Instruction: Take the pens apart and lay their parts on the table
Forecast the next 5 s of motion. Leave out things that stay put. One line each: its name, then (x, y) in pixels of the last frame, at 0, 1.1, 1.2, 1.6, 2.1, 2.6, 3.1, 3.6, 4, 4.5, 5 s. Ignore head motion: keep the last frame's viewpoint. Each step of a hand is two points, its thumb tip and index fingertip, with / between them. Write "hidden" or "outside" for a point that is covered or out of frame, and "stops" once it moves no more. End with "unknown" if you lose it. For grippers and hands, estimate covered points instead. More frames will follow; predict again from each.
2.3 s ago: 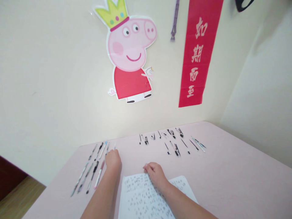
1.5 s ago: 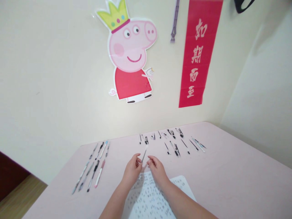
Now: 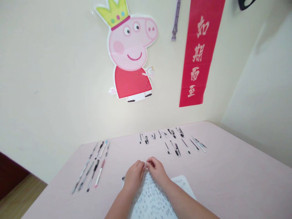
clear pen barrel: (135, 170) (136, 170) (136, 170) (137, 169) (146, 164) (148, 163) (150, 163) (148, 165) stops
small black pen cap: (123, 178) (123, 179) (123, 179) (124, 178) hidden hidden hidden hidden hidden hidden (145, 164)
left hand: (144, 166)/(146, 169) (143, 166)/(144, 164) (143, 167)/(144, 164) (142, 167)/(143, 169) (143, 166)/(145, 164) (138, 161)/(139, 160) (131, 157)/(133, 157) (140, 161)/(139, 158) (140, 161)/(139, 160) (140, 161)/(138, 163) (140, 160)/(138, 163)
right hand: (147, 164)/(147, 164) (149, 161)/(148, 163) (150, 160)/(149, 162) (151, 163)/(150, 161) (153, 166)/(149, 165) (151, 166)/(147, 163) (148, 165)/(146, 165) stops

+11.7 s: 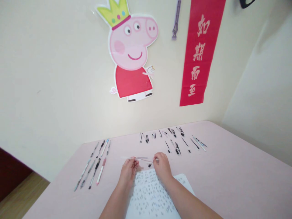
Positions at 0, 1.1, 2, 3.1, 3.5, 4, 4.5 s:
clear pen barrel: (147, 161) (139, 162) (151, 175) hidden hidden hidden hidden
thin black ink refill: (141, 158) (141, 158) (141, 158) (141, 157) (144, 155) (147, 151) (141, 150)
left hand: (135, 158)/(134, 159) (144, 162)/(142, 165) (153, 178)/(152, 184) (155, 180)/(153, 187) (155, 179)/(153, 186) stops
right hand: (156, 160)/(154, 160) (147, 165)/(144, 165) (154, 170)/(151, 171) (143, 165)/(138, 160) (147, 160)/(144, 156) (154, 157)/(149, 153) (145, 156)/(140, 153)

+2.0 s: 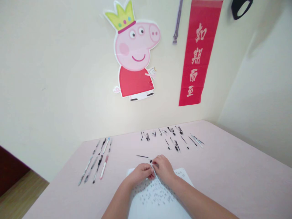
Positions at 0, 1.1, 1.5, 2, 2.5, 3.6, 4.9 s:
thin black ink refill: (142, 156) (143, 153) (145, 152) (148, 148) (142, 147) (138, 148) (156, 144)
right hand: (155, 164)/(152, 165) (145, 160)/(140, 156) (148, 156)/(145, 153) (155, 153)/(150, 150) (146, 152)/(142, 150) (141, 152)/(136, 150) (157, 146)/(155, 145)

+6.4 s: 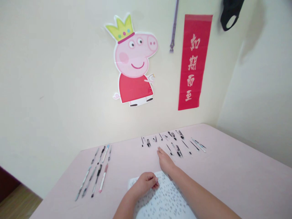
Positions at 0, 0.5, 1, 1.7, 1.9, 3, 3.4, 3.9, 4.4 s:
white notebook with handwriting: (160, 200) (160, 200) (160, 200) (160, 200) (160, 200) (160, 200) (167, 209) (167, 205) (169, 203)
left hand: (160, 178)/(158, 186) (160, 178)/(158, 186) (159, 186)/(156, 188) (155, 188)/(156, 187) (154, 188)/(156, 187) (146, 183)/(146, 183) (152, 194)/(150, 188) (152, 192)/(154, 187) (146, 177)/(148, 174)

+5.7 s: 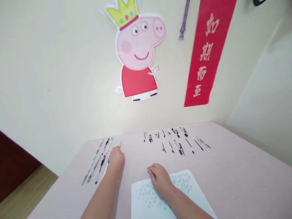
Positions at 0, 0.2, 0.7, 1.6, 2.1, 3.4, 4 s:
grey translucent pen: (120, 147) (124, 150) (150, 156) (151, 162) (148, 158) (148, 159) (145, 161)
left hand: (119, 154)/(120, 151) (122, 158)/(123, 155) (146, 169)/(145, 163) (146, 169)/(148, 167) (143, 165)/(146, 164) (142, 164)/(143, 168) (142, 165)/(143, 165)
right hand: (150, 171)/(147, 171) (151, 171)/(146, 171) (154, 163)/(153, 160) (159, 156)/(158, 164) (154, 151)/(154, 158) (154, 153)/(152, 155) (153, 154)/(150, 155)

